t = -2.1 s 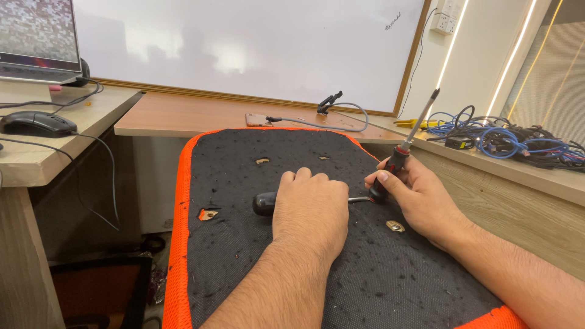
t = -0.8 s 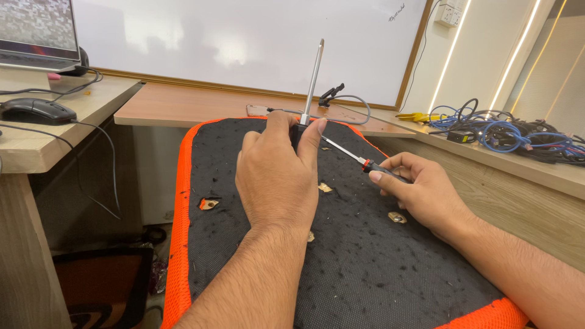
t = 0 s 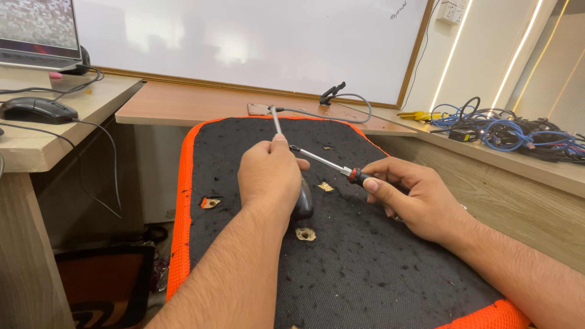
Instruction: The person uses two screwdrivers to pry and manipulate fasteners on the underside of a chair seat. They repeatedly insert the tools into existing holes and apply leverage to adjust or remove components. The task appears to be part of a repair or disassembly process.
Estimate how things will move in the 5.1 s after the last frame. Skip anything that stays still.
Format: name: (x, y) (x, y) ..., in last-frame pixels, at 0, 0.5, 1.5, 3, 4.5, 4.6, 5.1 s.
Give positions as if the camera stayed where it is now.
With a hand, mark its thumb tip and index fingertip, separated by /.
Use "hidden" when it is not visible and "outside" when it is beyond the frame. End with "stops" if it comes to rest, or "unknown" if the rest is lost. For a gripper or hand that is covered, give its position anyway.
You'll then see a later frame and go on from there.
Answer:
black-handled flathead screwdriver: (289, 163) (311, 168) (328, 176) (326, 176) (311, 177) (311, 177) (321, 172)
red and black Phillips screwdriver: (353, 175) (364, 161) (374, 150) (360, 153) (349, 168) (347, 174) (344, 172)
left hand: (276, 138)/(295, 160) (333, 166)/(320, 174) (340, 187)/(330, 188) (340, 187)/(329, 187) (323, 163)/(328, 181) (323, 165)/(328, 181) (328, 181)/(305, 178)
right hand: (368, 186)/(361, 180) (376, 171)/(369, 170) (378, 158)/(378, 156) (364, 163)/(369, 155) (357, 182)/(355, 169) (354, 186)/(351, 173) (353, 188)/(350, 173)

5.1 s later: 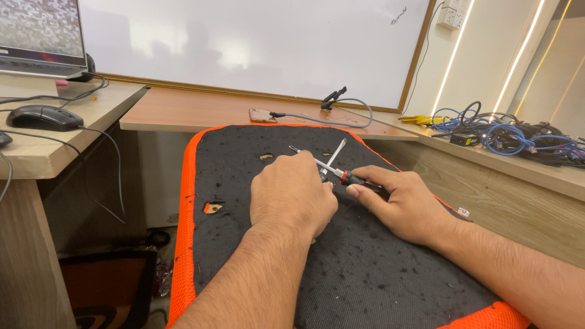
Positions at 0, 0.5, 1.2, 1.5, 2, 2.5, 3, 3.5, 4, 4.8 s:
black-handled flathead screwdriver: (322, 177) (318, 171) (319, 173) (311, 167) (315, 172) (310, 166) (307, 161) (313, 164) (308, 161) (307, 166)
red and black Phillips screwdriver: (346, 177) (351, 165) (353, 164) (344, 176) (342, 177) (341, 172) (343, 169) (346, 169) (346, 174) (344, 180)
left hand: (330, 186)/(306, 183) (323, 181)/(304, 188) (311, 192)/(300, 177) (316, 175)/(297, 178) (321, 178)/(299, 183) (316, 172)/(296, 180) (313, 166)/(295, 176) (319, 168)/(299, 177) (313, 167)/(294, 176) (308, 172)/(292, 182)
right hand: (354, 192)/(351, 178) (357, 179)/(358, 167) (358, 177)/(362, 163) (352, 192)/(351, 175) (350, 193)/(349, 179) (349, 190)/(348, 175) (350, 186)/(351, 172) (353, 185)/(354, 173) (353, 189)/(351, 177) (353, 196)/(350, 182)

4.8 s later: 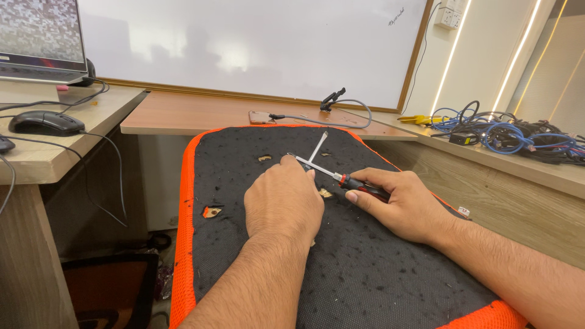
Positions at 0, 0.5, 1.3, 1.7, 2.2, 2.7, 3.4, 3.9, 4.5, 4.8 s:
black-handled flathead screwdriver: (306, 167) (298, 166) (314, 141) (317, 127) (314, 184) (319, 187) (313, 150) (288, 154) (282, 166) (283, 166)
red and black Phillips screwdriver: (344, 181) (371, 158) (407, 146) (396, 149) (381, 158) (364, 174) (390, 151) (354, 187) (354, 189) (354, 194)
left hand: (308, 174)/(292, 183) (302, 175)/(285, 172) (315, 161)/(301, 153) (321, 149)/(305, 139) (313, 189)/(297, 174) (320, 197)/(305, 188) (317, 166)/(303, 141) (305, 145)/(296, 158) (292, 158)/(280, 167) (293, 162)/(287, 175)
right hand: (353, 197)/(350, 183) (375, 169)/(378, 168) (389, 156)/(383, 166) (380, 163)/(374, 167) (374, 173)/(375, 173) (365, 189)/(362, 184) (393, 158)/(385, 158) (363, 195)/(357, 187) (367, 203)/(364, 198) (360, 214)/(366, 197)

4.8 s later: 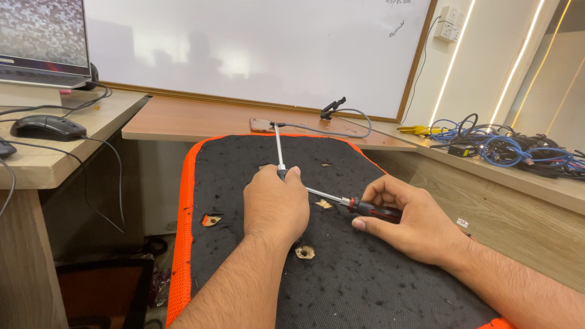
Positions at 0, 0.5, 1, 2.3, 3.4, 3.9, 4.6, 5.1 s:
black-handled flathead screwdriver: (282, 174) (289, 175) (297, 176) (323, 143) (319, 144) (321, 145) (321, 146) (325, 151)
red and black Phillips screwdriver: (353, 204) (354, 204) (356, 195) (386, 165) (392, 162) stops
left hand: (293, 170)/(287, 183) (304, 181)/(298, 187) (311, 180)/(302, 185) (311, 178)/(314, 138) (316, 168)/(312, 140) (316, 170)/(315, 139) (316, 170)/(316, 141) (320, 174)/(319, 148)
right hand: (359, 224)/(365, 206) (364, 211)/(365, 210) (364, 201)/(363, 204) (393, 174)/(390, 180) (402, 168)/(393, 183) stops

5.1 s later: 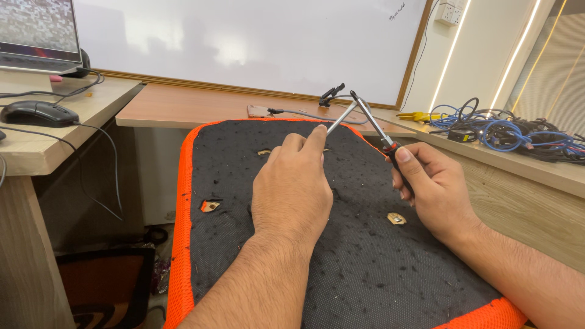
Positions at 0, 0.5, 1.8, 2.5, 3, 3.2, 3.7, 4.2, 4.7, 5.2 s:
black-handled flathead screwdriver: (324, 136) (321, 133) (287, 142) (295, 170) (300, 187) (301, 188) stops
red and black Phillips screwdriver: (391, 148) (389, 150) (382, 153) (362, 166) (379, 162) (380, 161) (358, 130) (371, 141) (367, 138) (367, 138)
left hand: (320, 159)/(318, 134) (317, 158)/(316, 130) (290, 159)/(278, 147) (310, 198)/(302, 193) (327, 193)/(318, 179) (328, 186)/(322, 180) (330, 193)/(322, 181) (326, 196)/(322, 189) (321, 191)/(317, 185) (338, 182)/(325, 179)
right hand: (402, 153)/(393, 168) (400, 153)/(391, 168) (392, 169)/(391, 162) (382, 175)/(391, 157) (402, 148)/(427, 124) (403, 145)/(431, 119) (359, 104)/(366, 88) (379, 117)/(379, 110) (361, 131)/(367, 110) (351, 138)/(355, 131)

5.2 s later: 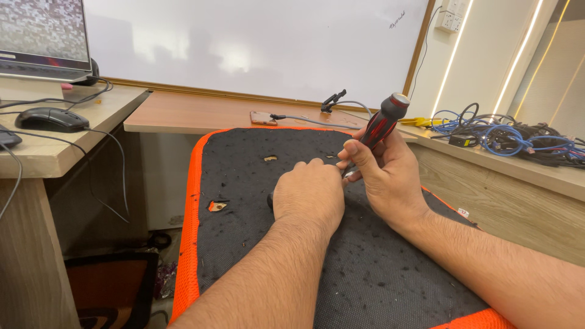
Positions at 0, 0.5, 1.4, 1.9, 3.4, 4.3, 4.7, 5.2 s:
red and black Phillips screwdriver: (367, 143) (364, 141) (360, 144) (359, 143) stops
left hand: (340, 187)/(326, 184) (331, 189)/(324, 189) (328, 193)/(322, 188) (329, 188)/(321, 189) (330, 191)/(321, 190) (328, 193)/(320, 191) (328, 192)/(322, 188) (327, 198)/(318, 191)
right hand: (352, 143)/(356, 136) (347, 147)/(359, 141) (341, 157)/(346, 154) (340, 158)/(345, 154) (342, 158)/(347, 151) (346, 149)/(343, 144) (351, 150)/(340, 139) (339, 155)/(345, 145)

